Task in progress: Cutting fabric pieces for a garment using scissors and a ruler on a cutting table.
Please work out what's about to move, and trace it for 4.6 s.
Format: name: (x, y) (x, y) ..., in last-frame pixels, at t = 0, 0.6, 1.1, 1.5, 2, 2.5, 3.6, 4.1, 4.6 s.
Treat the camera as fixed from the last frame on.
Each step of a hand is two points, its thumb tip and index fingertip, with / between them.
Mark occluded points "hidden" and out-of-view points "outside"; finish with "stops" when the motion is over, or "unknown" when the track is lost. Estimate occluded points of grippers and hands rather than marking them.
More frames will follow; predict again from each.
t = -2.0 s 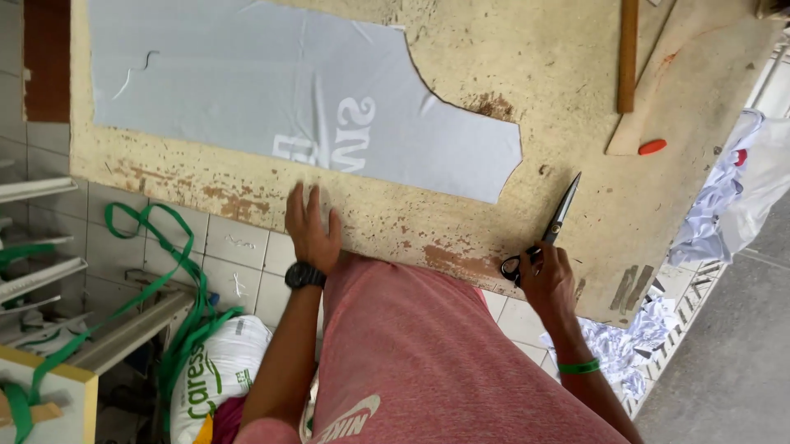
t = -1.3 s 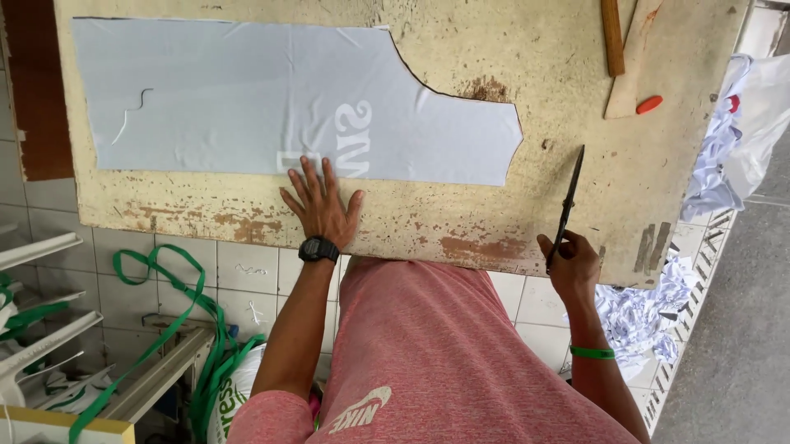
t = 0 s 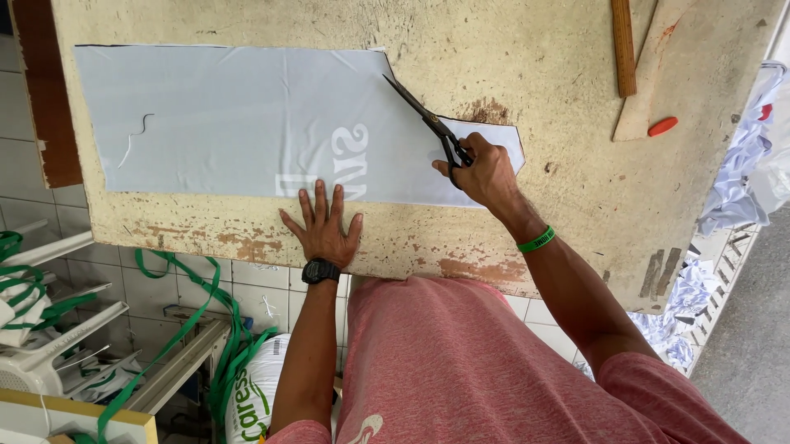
black-handled tailor's scissors: (434, 123) (429, 123) (422, 119) (416, 112) (408, 104) (471, 80) (586, 219) stops
small black and white fabric scrap: hidden hidden hidden hidden (383, 57) (390, 38) outside stops
left hand: (359, 214)/(339, 183) (359, 215)/(338, 184) (360, 216)/(338, 184) (360, 216)/(339, 184) (360, 215)/(338, 183) (361, 215)/(334, 184) (394, 111)/(390, 83) (332, 202)/(321, 185) (335, 192)/(334, 176)
right hand: (438, 165)/(461, 147) (430, 163)/(454, 149) (421, 159)/(447, 147) (411, 154)/(439, 142) (398, 149)/(429, 138) (446, 132)/(467, 126) (589, 200)/(598, 194) outside outside

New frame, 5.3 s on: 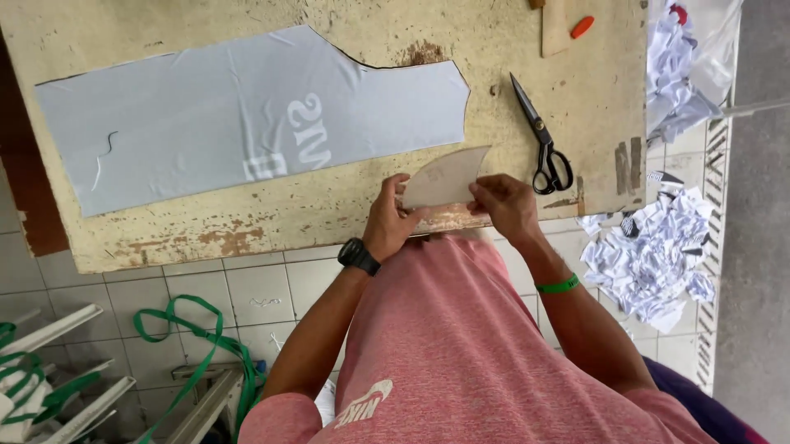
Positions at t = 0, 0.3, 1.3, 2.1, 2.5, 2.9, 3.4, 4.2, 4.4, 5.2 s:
small curved cardboard template: (444, 180) (439, 130) (434, 125) (436, 125) (434, 127) (438, 124) (438, 122) (439, 118) (435, 118) (430, 120)
left hand: (424, 203)/(406, 172) (413, 156)/(399, 131) (414, 154)/(400, 127) (415, 155)/(402, 127) (415, 154)/(402, 128) (433, 161)/(429, 145) (439, 164)/(426, 145) (456, 154)/(459, 111) (459, 151)/(462, 104) (453, 148)/(456, 104)
right hand: (472, 184)/(478, 180) (469, 136)/(472, 134) (461, 129)/(467, 132) (464, 132)/(467, 132) (465, 131)/(467, 133) (466, 131)/(468, 133) (465, 130)/(467, 131) (462, 129)/(466, 130) (463, 130)/(466, 130) (582, 31)/(591, 14)

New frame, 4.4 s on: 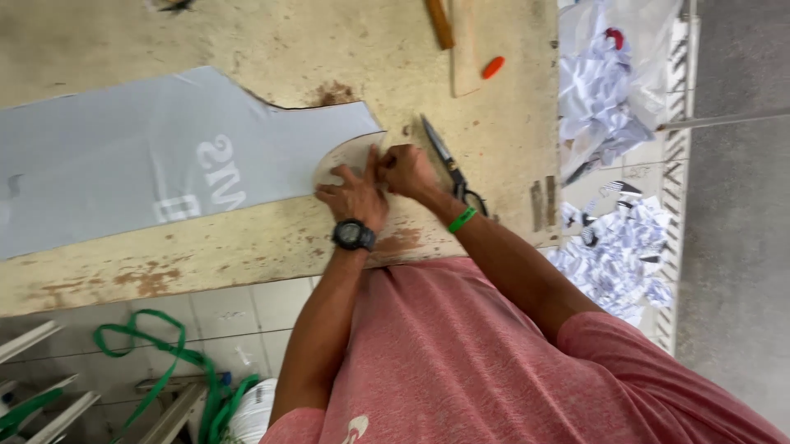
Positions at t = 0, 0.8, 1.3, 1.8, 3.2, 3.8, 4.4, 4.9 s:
black-handled tailor's scissors: (453, 170) (453, 170) (453, 170) (453, 170) (453, 170) (457, 164) (451, 194) (310, 255)
small curved cardboard template: (349, 158) (336, 162) (329, 162) (327, 173) (339, 155) (346, 163) (242, 36) outside
orange tailor's chalk: (492, 68) (494, 64) (414, 81) (314, 186) (438, 81) (479, 89) (479, 89) hidden
left hand: (377, 189)/(374, 146) (375, 184)/(373, 141) (371, 185)/(370, 142) (377, 189)/(378, 142) (370, 180)/(373, 137) (366, 162)/(369, 132) (235, 18)/(213, 2) (274, 149)/(287, 142)
right hand: (378, 170)/(382, 169) (495, 71)/(502, 54) (418, 88)/(419, 77) (323, 168)/(314, 182) (449, 87)/(440, 85) (466, 204)/(462, 178) (428, 241)/(452, 218) (278, 288)/(311, 279)

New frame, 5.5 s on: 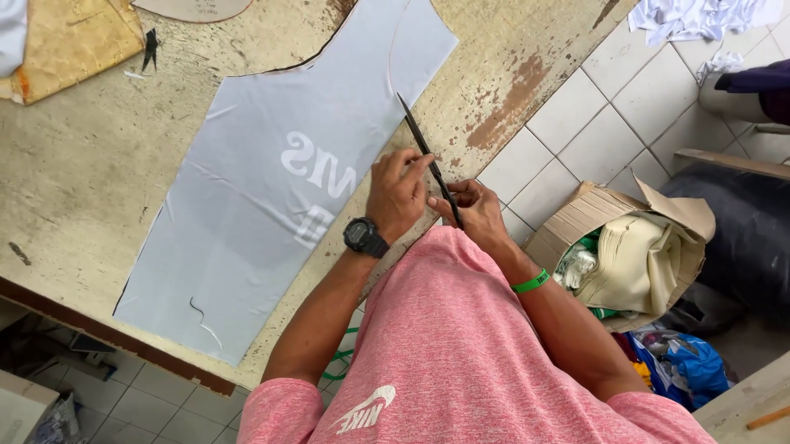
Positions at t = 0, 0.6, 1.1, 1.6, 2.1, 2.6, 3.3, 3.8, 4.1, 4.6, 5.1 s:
black-handled tailor's scissors: (431, 160) (426, 155) (424, 153) (418, 151) (405, 138) (390, 127) (390, 124) (516, 89) outside outside outside
left hand: (417, 175)/(432, 157) (419, 180)/(436, 165) (419, 181)/(435, 168) (414, 181)/(430, 168) (409, 186)/(426, 172) (394, 183)/(408, 168) (374, 168)/(384, 150) (423, 144)/(413, 115) (445, 104)/(425, 91) (480, 11)/(431, 6) (483, 0)/(431, 6)
right hand: (430, 202)/(444, 190) (426, 196)/(441, 185) (425, 193)/(438, 182) (418, 189)/(433, 180) (403, 180)/(414, 180) (381, 172)/(392, 168) (376, 163)/(390, 169) (516, 132)/(530, 131) outside outside outside

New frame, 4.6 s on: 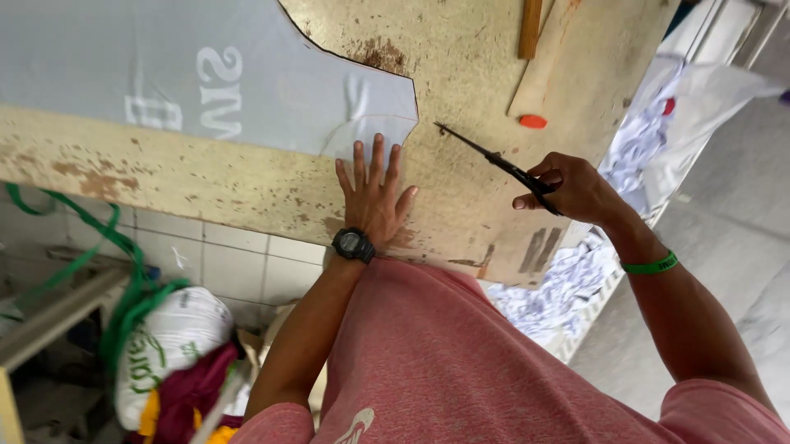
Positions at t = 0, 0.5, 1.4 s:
black-handled tailor's scissors: (500, 162) (468, 135) (449, 124)
right hand: (516, 208)/(532, 179) (502, 166)/(501, 144) (484, 152)/(486, 131)

